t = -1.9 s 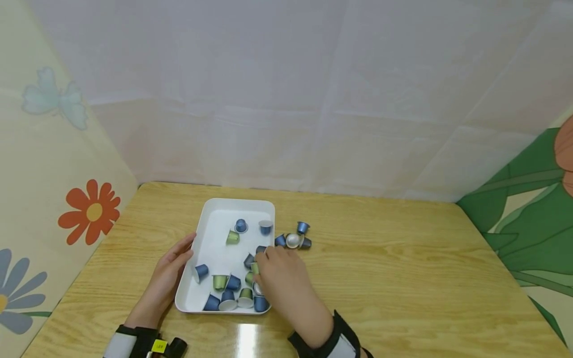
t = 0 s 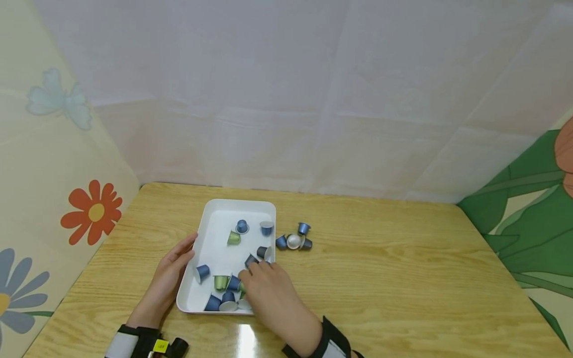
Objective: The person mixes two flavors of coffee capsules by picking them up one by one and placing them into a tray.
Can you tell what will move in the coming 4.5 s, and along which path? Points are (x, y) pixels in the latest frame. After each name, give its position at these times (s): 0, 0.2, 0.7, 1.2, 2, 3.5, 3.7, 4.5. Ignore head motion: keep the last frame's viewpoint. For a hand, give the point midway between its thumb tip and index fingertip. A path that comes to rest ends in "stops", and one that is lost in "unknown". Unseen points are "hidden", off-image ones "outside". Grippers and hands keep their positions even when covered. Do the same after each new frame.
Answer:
right hand: (256, 290) (257, 286) (268, 265) (293, 247) (307, 248) (313, 251) (310, 249) (279, 263)

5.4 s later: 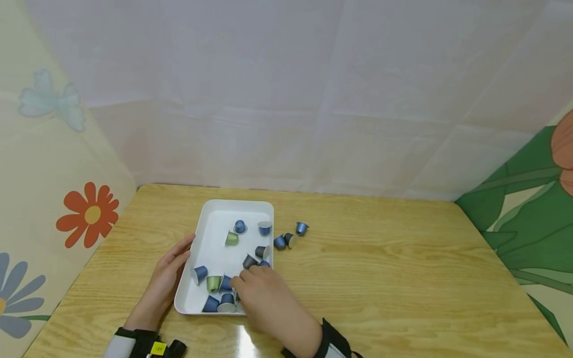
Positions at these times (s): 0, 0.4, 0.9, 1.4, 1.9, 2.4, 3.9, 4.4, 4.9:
right hand: (251, 293) (246, 295) (240, 294) (243, 281) (253, 268) (273, 257) (308, 228) (308, 232) (322, 225)

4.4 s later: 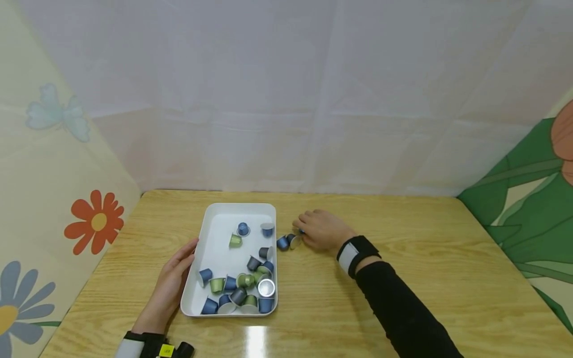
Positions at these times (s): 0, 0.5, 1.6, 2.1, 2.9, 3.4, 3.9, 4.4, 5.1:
blue coffee capsule: (301, 233) hidden (285, 229) (262, 254) hidden hidden (226, 279) stops
right hand: (310, 232) (324, 225) (295, 226) (269, 254) (246, 283) (242, 289) (242, 273) (265, 249) (301, 238)

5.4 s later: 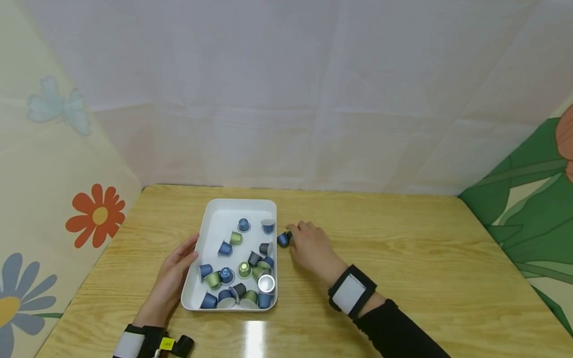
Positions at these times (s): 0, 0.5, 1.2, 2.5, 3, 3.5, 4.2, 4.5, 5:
dark gray coffee capsule: (289, 235) (290, 235) (291, 234) (245, 278) stops
blue coffee capsule: (283, 240) (283, 240) (283, 240) (283, 240) (282, 240) (281, 240) (276, 246) (273, 249) (269, 255)
right hand: (302, 237) (307, 247) (302, 235) (260, 273) (284, 242) (296, 242) (298, 248) (304, 247) (277, 255)

